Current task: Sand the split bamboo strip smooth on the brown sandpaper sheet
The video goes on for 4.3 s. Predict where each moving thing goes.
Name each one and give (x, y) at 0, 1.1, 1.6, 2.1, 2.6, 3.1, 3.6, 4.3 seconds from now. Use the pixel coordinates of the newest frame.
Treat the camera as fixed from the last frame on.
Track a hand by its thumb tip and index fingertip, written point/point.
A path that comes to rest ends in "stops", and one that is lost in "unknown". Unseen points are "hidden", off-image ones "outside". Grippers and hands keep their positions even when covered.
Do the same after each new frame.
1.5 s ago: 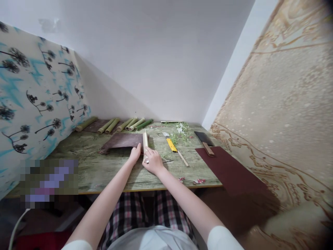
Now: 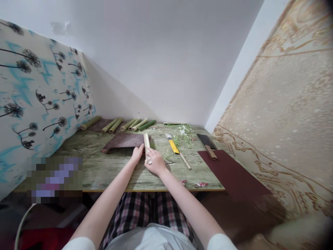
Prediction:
worn brown sandpaper sheet: (125, 142) (127, 142) (126, 142) (129, 141) (132, 141) (140, 141) (140, 133) (142, 137)
left hand: (143, 145)/(143, 150) (144, 145)/(143, 150) (146, 145)/(144, 150) (147, 146)/(148, 151) (147, 145)/(146, 150) (145, 145)/(148, 145) (142, 142)/(146, 141) (150, 148)/(151, 146)
right hand: (147, 162)/(146, 155) (147, 161)/(148, 154) (148, 159)/(149, 151) (147, 161)/(149, 149) (148, 159)/(150, 148) (150, 156)/(151, 146) (148, 159)/(150, 146) (146, 159)/(148, 148)

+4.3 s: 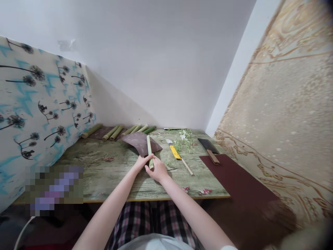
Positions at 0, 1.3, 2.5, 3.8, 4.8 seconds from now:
worn brown sandpaper sheet: (142, 144) (146, 146) (146, 145) (147, 146) (149, 147)
left hand: (151, 154)/(152, 153) (145, 151)/(148, 152) (143, 150)/(148, 153) (143, 149)/(148, 152) (147, 152)/(150, 156)

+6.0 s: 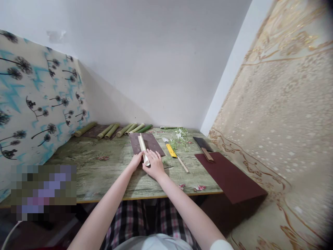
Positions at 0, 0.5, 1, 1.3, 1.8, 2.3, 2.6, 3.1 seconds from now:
split bamboo strip: (143, 149) (146, 149) (143, 152) (146, 149) (147, 147) (149, 146) stops
right hand: (144, 164)/(144, 151) (146, 163)/(147, 150) (145, 165)/(145, 153) (146, 163)/(147, 150) (145, 161)/(149, 150) (145, 160)/(149, 151) (146, 159)/(150, 152) (151, 155)/(152, 151)

